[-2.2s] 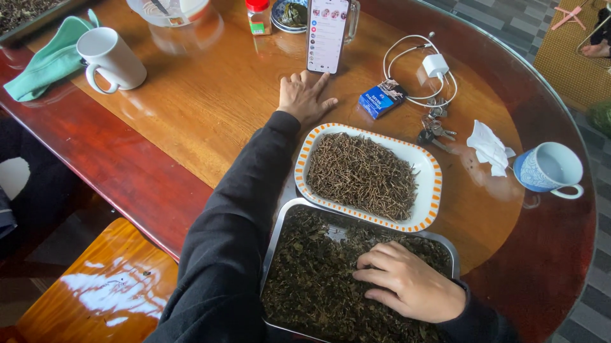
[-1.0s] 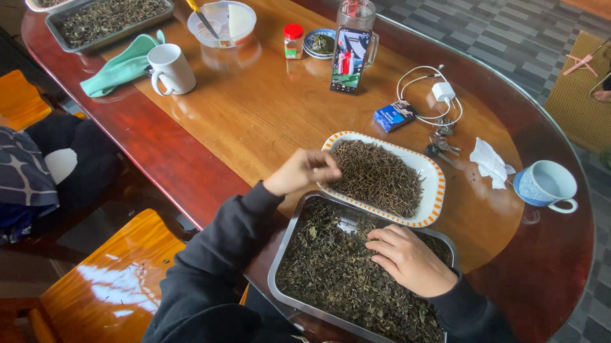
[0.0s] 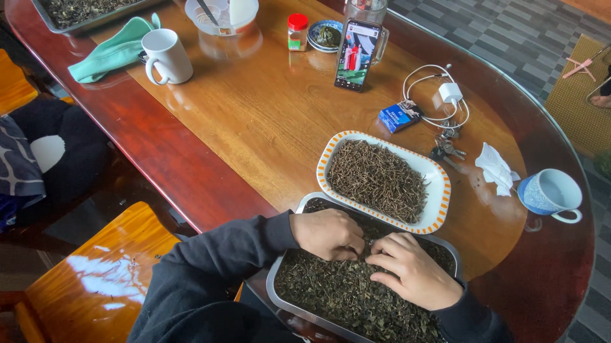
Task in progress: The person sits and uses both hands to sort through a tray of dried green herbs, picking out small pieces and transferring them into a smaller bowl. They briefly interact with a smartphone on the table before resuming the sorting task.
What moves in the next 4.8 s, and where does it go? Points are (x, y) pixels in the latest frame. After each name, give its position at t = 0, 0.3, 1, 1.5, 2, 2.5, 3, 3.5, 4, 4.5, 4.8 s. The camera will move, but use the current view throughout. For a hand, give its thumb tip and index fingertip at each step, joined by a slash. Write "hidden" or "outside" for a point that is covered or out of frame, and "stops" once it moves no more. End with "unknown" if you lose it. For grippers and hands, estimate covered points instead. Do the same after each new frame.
left hand: (354, 259)/(356, 255) (357, 259)/(358, 257) (354, 259)/(357, 255) (336, 275)/(356, 256) (315, 262)/(331, 225) (343, 256)/(356, 247) (345, 294)/(356, 274) (345, 274)/(350, 267) (347, 277)/(349, 266) (343, 271)/(344, 264) (351, 270)/(349, 262)
right hand: (369, 277)/(367, 264) (373, 268)/(374, 268) (368, 281)/(366, 271) (369, 284)/(368, 267) (370, 286)/(361, 253) (371, 278)/(360, 252) (368, 283)/(368, 266) (372, 266)/(372, 266) (376, 264)/(369, 265) (374, 266)/(374, 263) (374, 267)/(378, 263)

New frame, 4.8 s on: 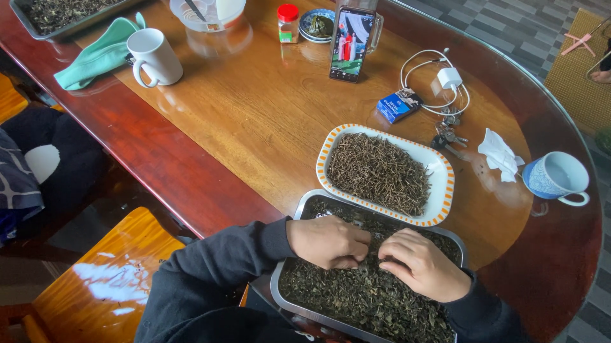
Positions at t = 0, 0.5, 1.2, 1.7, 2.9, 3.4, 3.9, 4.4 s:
left hand: (355, 267)/(352, 259) (359, 268)/(367, 260) (323, 96)/(342, 64) (339, 87)/(359, 58) (365, 268)/(370, 253) (327, 261)/(331, 242) (342, 291)/(336, 292) (343, 300)/(334, 297)
right hand: (379, 263)/(382, 259) (380, 261)/(378, 254) (383, 262)/(377, 256) (383, 259)/(379, 253) (435, 251)/(429, 242) (429, 255)/(423, 248) (408, 298)/(406, 289) (350, 316)/(353, 301)

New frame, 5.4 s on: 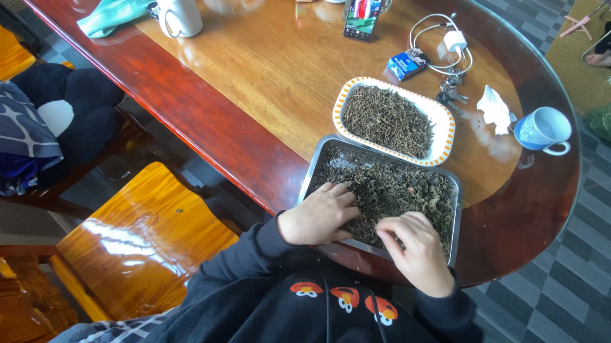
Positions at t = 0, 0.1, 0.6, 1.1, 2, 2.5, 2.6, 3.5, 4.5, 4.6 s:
left hand: (349, 240)/(352, 216) (346, 241)/(349, 218) (328, 54)/(326, 38) (352, 25)/(337, 8) (322, 24)/(319, 24) (382, 225)/(397, 209) (368, 233)/(403, 210) (380, 200)/(392, 203) (386, 181)/(393, 180) (381, 179)/(386, 181)
right hand: (380, 230)/(380, 232) (392, 232)/(393, 231) (440, 152)/(436, 152) (439, 152)/(437, 152) (429, 154)/(428, 151) (439, 138)/(438, 130) (442, 139)/(439, 131) (429, 148)/(424, 144) (425, 151)/(421, 148) (425, 151)/(420, 147)

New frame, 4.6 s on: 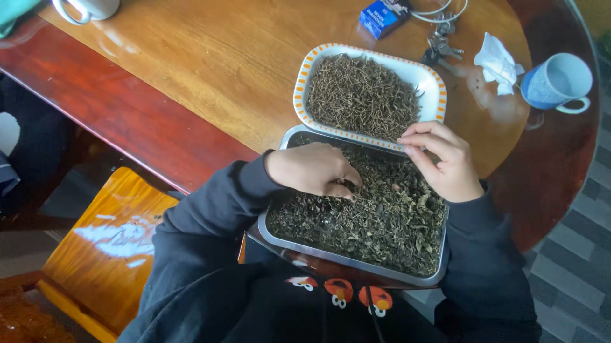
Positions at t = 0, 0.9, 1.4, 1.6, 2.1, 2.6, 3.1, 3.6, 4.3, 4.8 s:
left hand: (352, 192)/(360, 189) (336, 192)/(338, 186) (342, 187)/(343, 189) (351, 179)/(350, 185) (346, 177)/(350, 181) (345, 181)/(350, 183) (345, 184)/(345, 188) (336, 192)/(342, 195) (362, 173)/(362, 178) (364, 170)/(361, 175)
right hand: (405, 146)/(400, 141) (359, 207)/(367, 198) (366, 196)/(369, 198) (368, 192)/(367, 194) (371, 186)/(370, 186) (375, 180)/(368, 182) (383, 172)/(378, 167) (384, 172)/(378, 166) (408, 140)/(404, 120) (373, 172)/(372, 169)

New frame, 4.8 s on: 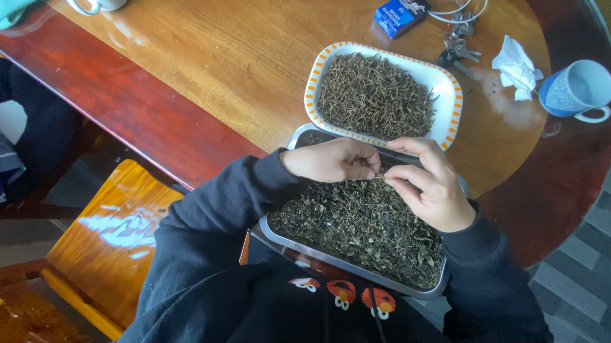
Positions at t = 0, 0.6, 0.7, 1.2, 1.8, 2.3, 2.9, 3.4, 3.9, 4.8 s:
thin dried herb stem: (380, 175) (381, 183) (381, 182) (419, 148) hidden hidden hidden hidden hidden hidden
left hand: (377, 173)/(374, 179) (341, 211)/(362, 188) (343, 203)/(356, 189) (344, 233)/(375, 181) (358, 209)/(368, 196) (346, 177)/(344, 171) (358, 176)/(351, 175) (346, 175)/(347, 172) (342, 179)/(342, 176) (360, 169)/(359, 173)
right hand: (388, 177)/(387, 174) (387, 182)/(391, 184) (388, 180)/(391, 183) (424, 153)/(419, 138) (393, 186)/(388, 178) (396, 183)/(391, 174) (373, 219)/(361, 220) (374, 205)/(374, 204) (376, 202)/(375, 202) (386, 184)/(384, 184)

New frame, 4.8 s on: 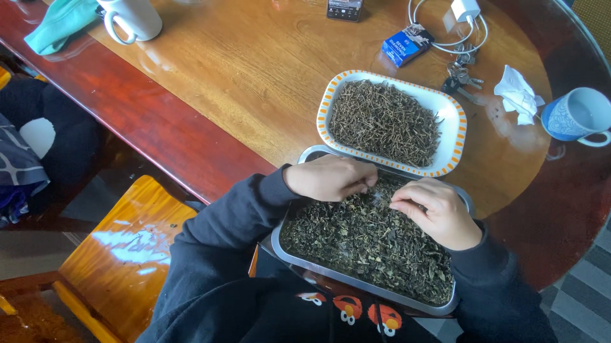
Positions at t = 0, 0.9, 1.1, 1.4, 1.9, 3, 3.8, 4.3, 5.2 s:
left hand: (367, 186)/(366, 190) (366, 191)/(362, 193) (370, 186)/(358, 191) (366, 187)/(359, 192) (350, 206)/(362, 208) (363, 195)/(362, 198) (371, 209)/(373, 209) (370, 211)/(373, 213) (369, 218)/(374, 219)
right hand: (392, 201)/(390, 201) (380, 216)/(380, 214) (370, 226)/(373, 220) (375, 223)/(377, 221) (393, 199)/(391, 198) (385, 216)/(390, 220) (380, 203)/(383, 205) (374, 210)/(382, 204) (382, 206)/(380, 207)

